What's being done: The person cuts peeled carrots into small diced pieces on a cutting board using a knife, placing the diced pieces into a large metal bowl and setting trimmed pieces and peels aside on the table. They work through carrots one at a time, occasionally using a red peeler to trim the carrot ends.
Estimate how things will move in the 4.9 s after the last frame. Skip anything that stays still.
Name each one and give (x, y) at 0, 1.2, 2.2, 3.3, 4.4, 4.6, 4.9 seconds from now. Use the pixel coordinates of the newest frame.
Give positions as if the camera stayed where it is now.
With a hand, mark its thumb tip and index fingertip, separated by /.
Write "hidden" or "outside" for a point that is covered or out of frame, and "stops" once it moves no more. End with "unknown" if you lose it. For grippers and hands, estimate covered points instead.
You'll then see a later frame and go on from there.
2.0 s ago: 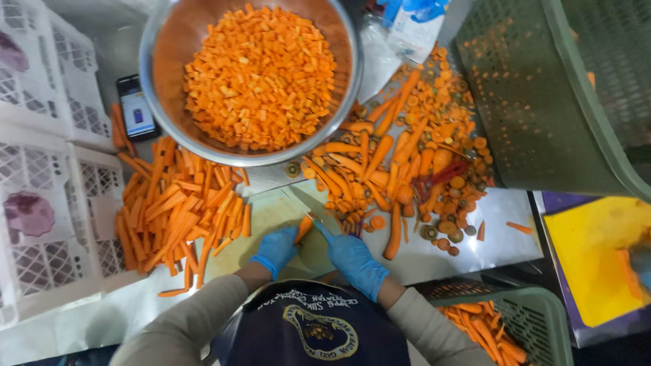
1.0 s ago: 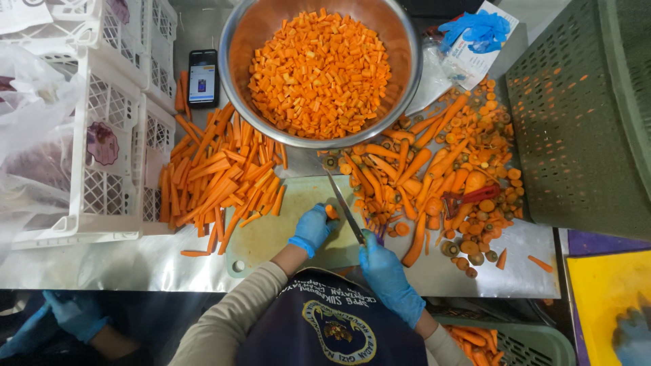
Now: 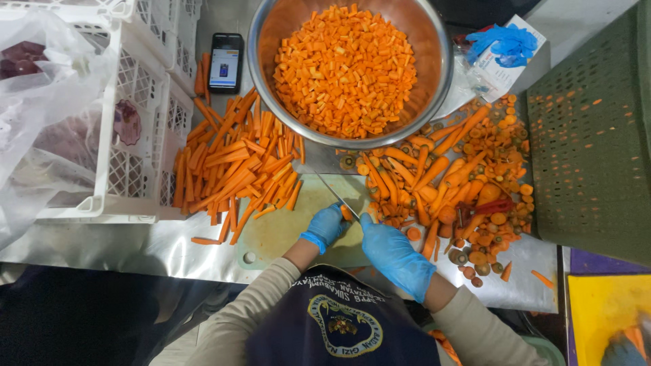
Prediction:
peeled carrot: (346, 212) (347, 212) (347, 213) (335, 208) stops
left hand: (350, 221)/(347, 208) (347, 219)/(344, 209) (344, 222)/(342, 211) (342, 227)/(329, 209) (339, 226)/(327, 196) stops
right hand: (372, 237)/(370, 225) (359, 231)/(363, 222) (355, 226)/(358, 221) (361, 232)/(366, 217) (355, 236)/(349, 213) (353, 235)/(348, 210) (341, 224)/(344, 201)

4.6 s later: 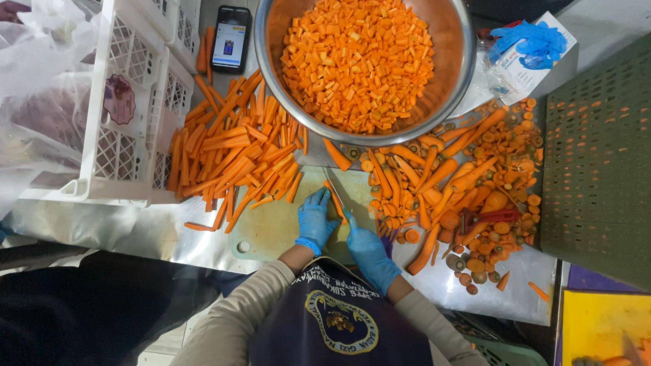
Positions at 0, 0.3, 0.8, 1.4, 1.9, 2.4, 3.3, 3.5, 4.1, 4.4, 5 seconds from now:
kitchen knife: (338, 197) (331, 185) (384, 199) (379, 197) (368, 206) (348, 201) (344, 206) (345, 208) (346, 202) (374, 204) (385, 209)
carrot half: (337, 155) (337, 155) (337, 155) (339, 153) (343, 207) (343, 206) (342, 211) (342, 214) (342, 213) (342, 207) (367, 209)
left hand: (337, 222)/(327, 191) (338, 222)/(328, 190) (348, 213)/(355, 201) (347, 164)/(359, 152) (337, 234)/(346, 212) (343, 223)/(337, 196) (336, 216)/(342, 184) (332, 210)/(349, 183) (338, 218)/(345, 180) (337, 226)/(349, 207) (356, 207)/(387, 197)
right hand: (351, 233)/(348, 206) (340, 220)/(345, 197) (381, 234)/(393, 210) (376, 231)/(390, 207) (371, 243)/(379, 219) (357, 246)/(361, 222) (348, 249)/(349, 251) (352, 245)/(354, 212) (347, 234)/(351, 207) (367, 239)/(380, 216) (374, 244)/(389, 218)

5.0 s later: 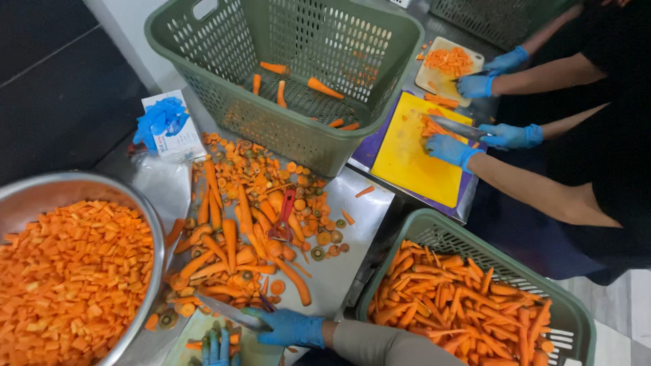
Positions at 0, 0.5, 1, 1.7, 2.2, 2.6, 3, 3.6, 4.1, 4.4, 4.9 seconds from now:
kitchen knife: (232, 313) (230, 315) (232, 316) (238, 313) (239, 316) (231, 329) (219, 347) (231, 323) (226, 323) (219, 333) (221, 331)
carrot half: (214, 342) (216, 341) (217, 327) (215, 327) (212, 344) outside outside outside hidden hidden hidden
left hand: (201, 359)/(210, 317) (235, 331)/(222, 305) (241, 340)/(238, 312) (240, 335)/(218, 330) outside/(205, 359) outside/(203, 358) (233, 364)/outside outside outside outside/(149, 350) (234, 242)/(214, 223)
right hand: (259, 339)/(246, 309) (261, 340)/(245, 312) (261, 338)/(243, 311) (268, 334)/(255, 308) (268, 338)/(255, 310) (266, 341)/(247, 321) (263, 346)/(239, 334) (261, 336)/(241, 318) (254, 332)/(238, 318) (251, 343)/(235, 326) (254, 345)/(244, 332)

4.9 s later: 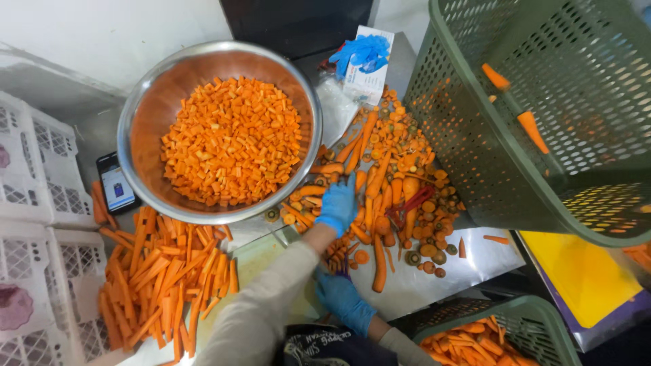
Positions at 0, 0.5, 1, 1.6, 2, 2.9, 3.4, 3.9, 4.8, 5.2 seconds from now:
kitchen knife: (300, 254) (291, 262) (285, 260) (283, 259) (309, 243) (292, 250) (282, 267) (270, 279) (278, 282) (271, 278)
peeled carrot: (346, 185) (293, 278) (293, 277) (292, 277) (276, 270) (285, 279) (288, 283) (287, 284) (275, 289) (283, 287)
left hand: (357, 197)/(353, 171) (289, 295)/(283, 272) (288, 292)/(282, 270) (287, 292)/(282, 270) (292, 292)/(271, 272) (284, 301)/(275, 284) (291, 289)/(283, 276) (290, 290)/(283, 276) (281, 297)/(267, 265) (285, 294)/(276, 287)
right hand: (316, 285)/(315, 269) (321, 293)/(309, 270) (320, 292)/(299, 269) (318, 292)/(299, 270) (324, 273)/(321, 248) (314, 275)/(308, 257) (314, 300)/(309, 281) (309, 312)/(302, 293) (309, 304)/(303, 292) (306, 302)/(301, 288)

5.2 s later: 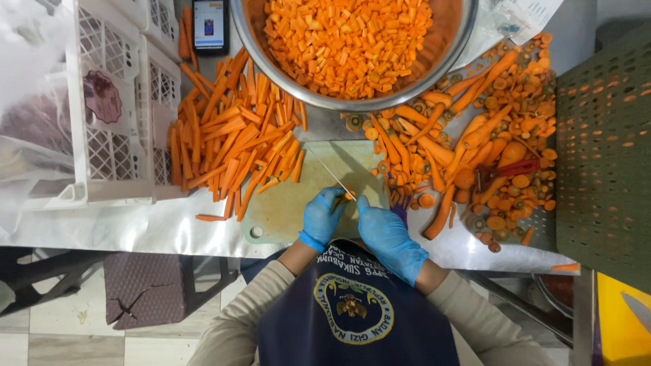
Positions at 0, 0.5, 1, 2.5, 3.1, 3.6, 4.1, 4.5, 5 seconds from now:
kitchen knife: (341, 183) (339, 181) (336, 179) (344, 170) (340, 167) (337, 167) (346, 170) (393, 163) (381, 176)
peeled carrot: (349, 196) (345, 192) (342, 193) (344, 180) (339, 161) (345, 156) (354, 175) (345, 172) (339, 168)
carrot half: hidden hidden hidden (360, 148) (360, 148) (360, 148) (360, 148) (360, 148) (352, 172)
left hand: (347, 203)/(342, 192) (343, 201)/(340, 191) (342, 202)/(339, 190) (349, 195)/(329, 166) (347, 197)/(329, 163) (344, 195)/(331, 163) (344, 189)/(339, 165) (345, 191)/(347, 175) (346, 182)/(356, 165)
right hand: (367, 218)/(365, 204) (363, 211)/(362, 199) (361, 210)/(361, 200) (365, 215)/(363, 196) (359, 211)/(355, 187) (355, 206)/(348, 179) (361, 196)/(363, 169) (393, 200)/(403, 173) (383, 206)/(391, 181)

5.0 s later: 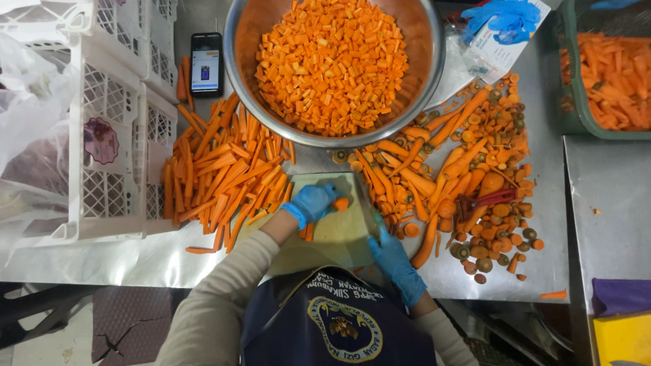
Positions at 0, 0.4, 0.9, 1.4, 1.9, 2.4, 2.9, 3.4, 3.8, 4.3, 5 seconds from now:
kitchen knife: (367, 206) (357, 201) (347, 197) (342, 197) (344, 204) (347, 199) (345, 201) (337, 205) (332, 204) (337, 205) (356, 204)
carrot half: (339, 203) (344, 214) (340, 201) (339, 205) (342, 208) (341, 207) (329, 213) (328, 208) (326, 209) (328, 217) (341, 217)
left hand: (334, 212)/(343, 196) (339, 222)/(349, 200) (350, 219)/(334, 194) (345, 220)/(326, 188) (323, 209)/(328, 177) (342, 219)/(330, 180) (337, 227)/(325, 203) (336, 223)/(322, 201) (338, 222)/(326, 208) (331, 226)/(323, 203) (347, 229)/(344, 213)
right hand: (369, 236)/(376, 211) (366, 235)/(369, 212) (365, 238)/(362, 216) (362, 236)/(356, 213) (361, 236)/(353, 209) (354, 224)/(355, 199) (352, 234)/(353, 208) (352, 247)/(351, 226) (352, 247)/(346, 228) (347, 233)/(349, 208) (368, 241)/(370, 219)

